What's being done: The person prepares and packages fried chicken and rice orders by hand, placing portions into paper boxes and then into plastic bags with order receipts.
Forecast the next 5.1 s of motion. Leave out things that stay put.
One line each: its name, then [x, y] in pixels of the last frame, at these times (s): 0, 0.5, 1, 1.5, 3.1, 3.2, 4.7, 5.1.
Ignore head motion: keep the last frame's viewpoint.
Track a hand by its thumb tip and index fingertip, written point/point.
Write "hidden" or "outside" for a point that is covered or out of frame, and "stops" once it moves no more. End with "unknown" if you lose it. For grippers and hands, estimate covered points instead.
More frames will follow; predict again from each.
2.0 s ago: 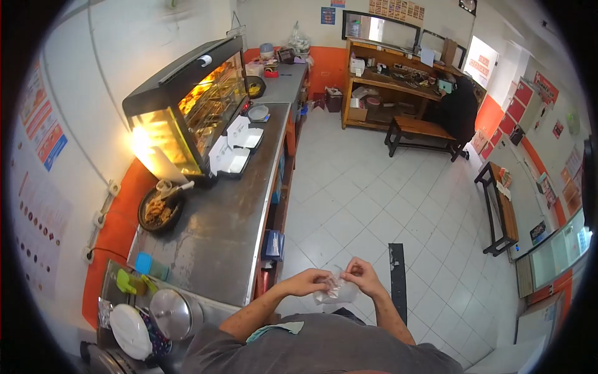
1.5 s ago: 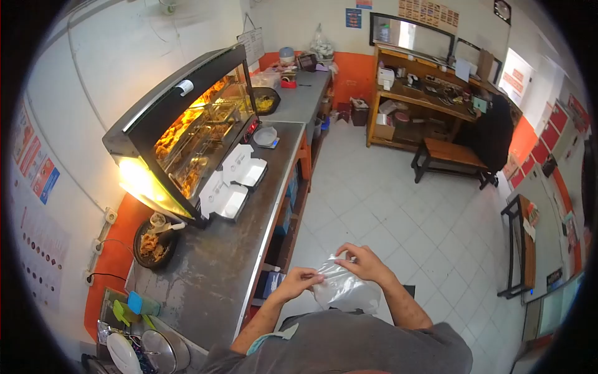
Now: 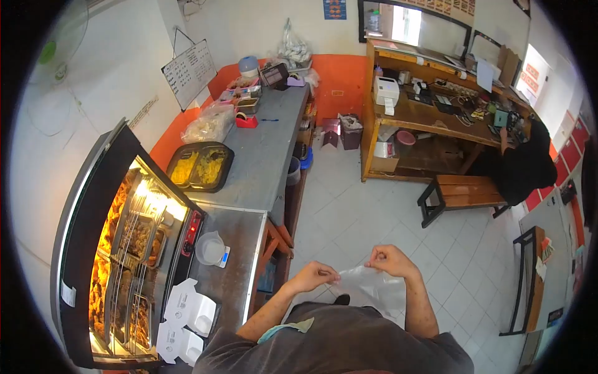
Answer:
left hand: [337, 282]/[340, 281] [330, 200]/[330, 201] [367, 132]/[367, 129] [361, 106]/[360, 111] [357, 229]/[356, 235] [354, 232]/[353, 238] unknown
right hand: [368, 265]/[374, 265] [349, 181]/[355, 179] [361, 126]/[362, 126] [368, 105]/[369, 103] [310, 213]/[293, 215] [306, 216]/[291, 213] unknown

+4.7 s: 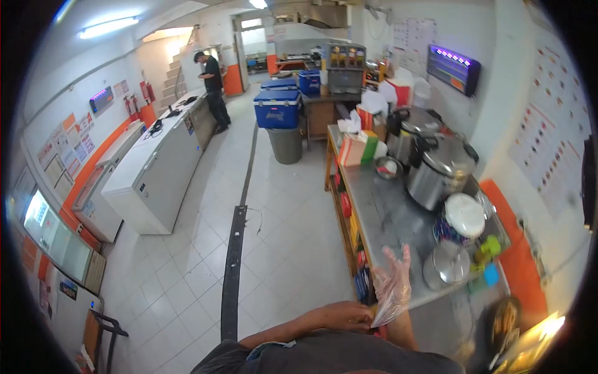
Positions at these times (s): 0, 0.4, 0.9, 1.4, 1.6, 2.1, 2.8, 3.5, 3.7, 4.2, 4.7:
green and red paper meal box: hidden hidden hidden hidden hidden [368, 118] [367, 100] [356, 77] [350, 80] [322, 121] [323, 172]
small white paper boxes: [349, 123] [349, 123] [349, 123] [349, 123] [350, 126] [343, 129] [343, 129] [344, 120] [351, 118] [336, 87] hidden
left hand: [365, 327]/[369, 320] [302, 208]/[302, 207] [302, 136]/[303, 135] [338, 116]/[339, 116] [350, 115]/[350, 112] [359, 116]/[366, 112] [362, 121]/[366, 116] [337, 132]/[345, 130] [350, 134]/[354, 132] [313, 124]/[330, 116] [321, 164]/[334, 167]
right hand: [403, 261]/[405, 244] [346, 125]/[343, 128] [361, 101]/[358, 104] [360, 107]/[364, 112] [359, 116]/[363, 120] [365, 116]/[369, 119] [364, 99]/[368, 102] [351, 78]/[357, 77] [345, 81]/[352, 81] [320, 118]/[328, 121] [322, 166]/[326, 177]

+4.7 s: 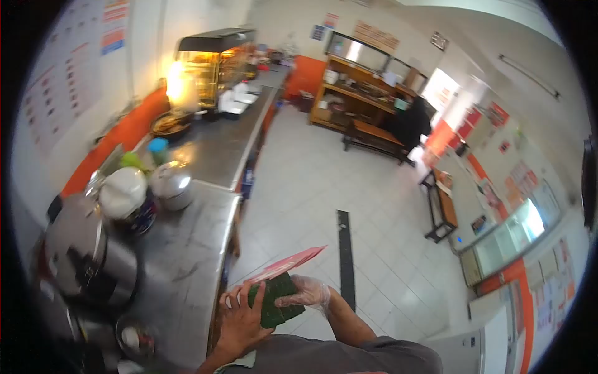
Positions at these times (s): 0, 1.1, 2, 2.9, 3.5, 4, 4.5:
green and red paper meal box: [278, 295] [299, 127] [268, 107] [271, 116] [283, 107] [308, 102] [301, 111]
green and red paper meal box: hidden [202, 156] [189, 147] stops
green and red paper meal box: hidden hidden hidden hidden hidden [245, 106] [209, 125]
left hand: [271, 325]/[263, 287] [217, 167]/[203, 166] [272, 109]/[261, 95] [255, 135]/[233, 129] [288, 112]/[276, 98] [250, 114]/[236, 104] [216, 131]/[204, 126]
right hand: [278, 304]/[272, 295] [298, 123]/[298, 124] [266, 102]/[263, 106] [270, 110]/[269, 116] [282, 102]/[281, 109] [307, 96]/[306, 101] [300, 106]/[298, 111]

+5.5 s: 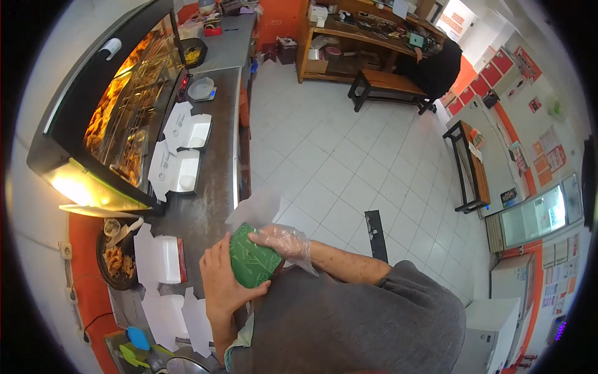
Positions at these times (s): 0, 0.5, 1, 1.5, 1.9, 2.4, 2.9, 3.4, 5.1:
green and red paper meal box: [254, 251] [256, 223] [204, 210] [199, 221] stops
green and red paper meal box: [198, 324] [198, 324] [208, 324] [214, 326] stops
left hand: [263, 283]/[228, 236] [227, 311]/[181, 282] [231, 302]/[208, 306] [243, 325]/[235, 331] outside outside unknown
right hand: [252, 233]/[250, 242] [247, 229]/[253, 227] [208, 237]/[208, 233] [180, 251]/[180, 245] [217, 372]/[225, 365] outside outside unknown

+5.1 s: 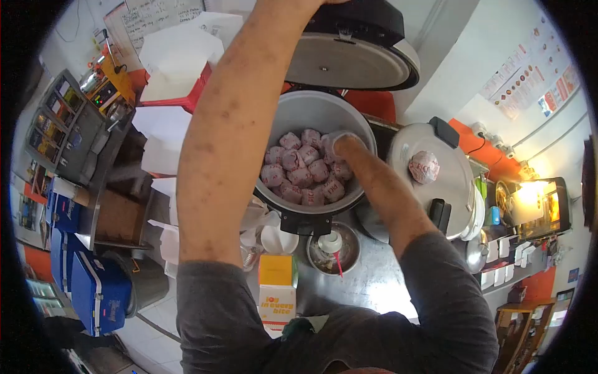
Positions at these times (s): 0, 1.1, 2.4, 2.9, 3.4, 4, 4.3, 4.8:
steel rice warmer lid with black handle: hidden [343, 53] [310, 59] [324, 93] [339, 124] [337, 110] [317, 147] [316, 141]
paper-wrapped rice ball: hidden hidden [349, 184] [494, 265] [473, 215] [491, 231] [470, 212] [501, 272]

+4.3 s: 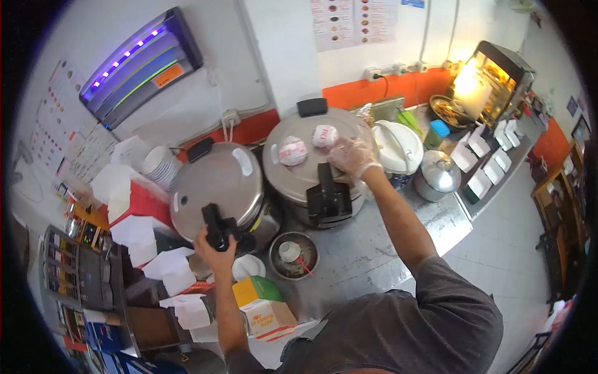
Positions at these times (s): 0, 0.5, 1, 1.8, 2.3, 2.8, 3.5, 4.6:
paper-wrapped rice ball: [292, 151] [291, 146] [439, 135] [486, 176] [487, 176] [487, 176] [487, 176] hidden
paper-wrapped rice ball: [325, 137] [325, 137] [325, 137] [325, 137] [325, 137] [321, 132] [507, 161] hidden
paper-wrapped rice ball: [344, 154] [457, 173] [473, 187] [472, 189] [472, 189] [472, 189] [472, 189] hidden
left hand: [230, 235]/[207, 222] [295, 158]/[287, 136] [439, 148]/[431, 126] [472, 184]/[473, 170] [366, 200]/[358, 193] [339, 238]/[328, 235] [405, 260]/[400, 257] [222, 251]/[196, 250]
right hand: [336, 151]/[341, 141] [459, 175]/[451, 164] [471, 184]/[470, 183] [485, 176]/[484, 175] [484, 134]/[485, 129] [320, 143]/[315, 138] [506, 157]/[505, 158] [464, 149]/[461, 145]

